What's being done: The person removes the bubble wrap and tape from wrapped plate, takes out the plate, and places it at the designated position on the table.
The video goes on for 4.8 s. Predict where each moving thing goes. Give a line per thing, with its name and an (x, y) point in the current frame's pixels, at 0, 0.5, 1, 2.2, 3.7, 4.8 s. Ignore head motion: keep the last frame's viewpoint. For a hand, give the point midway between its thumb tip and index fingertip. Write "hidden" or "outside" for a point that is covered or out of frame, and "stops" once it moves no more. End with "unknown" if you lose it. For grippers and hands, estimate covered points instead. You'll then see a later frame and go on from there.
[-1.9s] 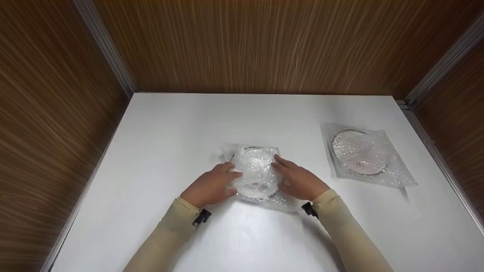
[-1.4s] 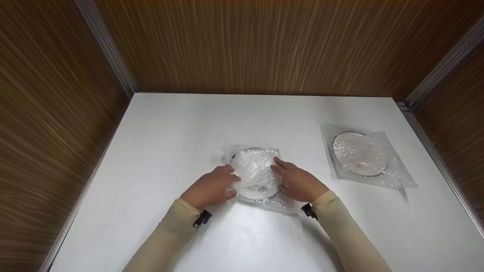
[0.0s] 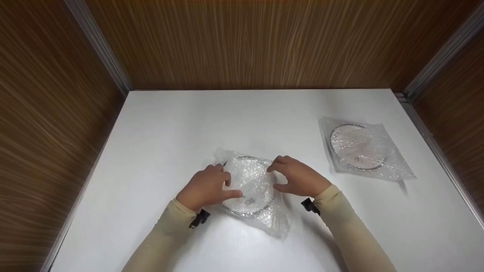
left hand: (238, 190) (270, 178) (273, 182) (269, 180) (273, 183) (268, 181)

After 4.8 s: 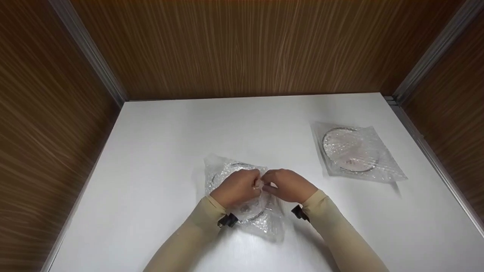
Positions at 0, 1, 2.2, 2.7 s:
strip of clear tape: (259, 182) (252, 171) (261, 169) (228, 154)
left hand: (262, 187) (255, 171) (259, 175) (235, 154)

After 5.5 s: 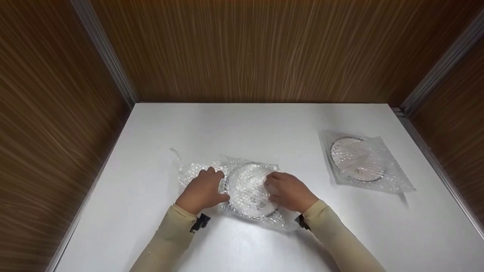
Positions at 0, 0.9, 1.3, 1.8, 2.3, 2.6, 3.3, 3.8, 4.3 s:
right hand: (271, 190) (272, 186) (270, 188) (271, 193) (274, 193) (273, 192) (277, 186) (285, 182) (282, 176)

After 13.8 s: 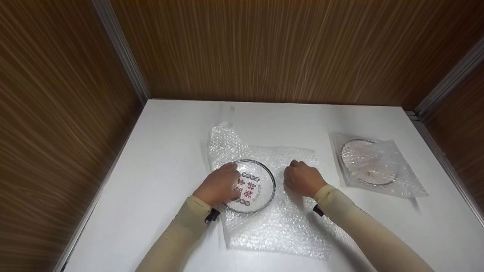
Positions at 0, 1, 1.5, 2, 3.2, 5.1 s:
clear bubble wrap sheet: (268, 198) (269, 198) (269, 197) (269, 196) (270, 197) (247, 196)
left hand: (242, 185) (244, 180) (244, 181) (260, 187) (268, 195) (167, 202)

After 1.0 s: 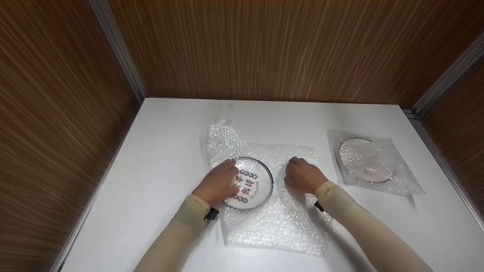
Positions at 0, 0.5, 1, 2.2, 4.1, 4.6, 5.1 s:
clear bubble wrap sheet: (267, 196) (267, 195) (267, 194) (268, 195) (245, 194) stops
left hand: (242, 178) (242, 179) (259, 185) (267, 193) (165, 201) (171, 212) (192, 193)

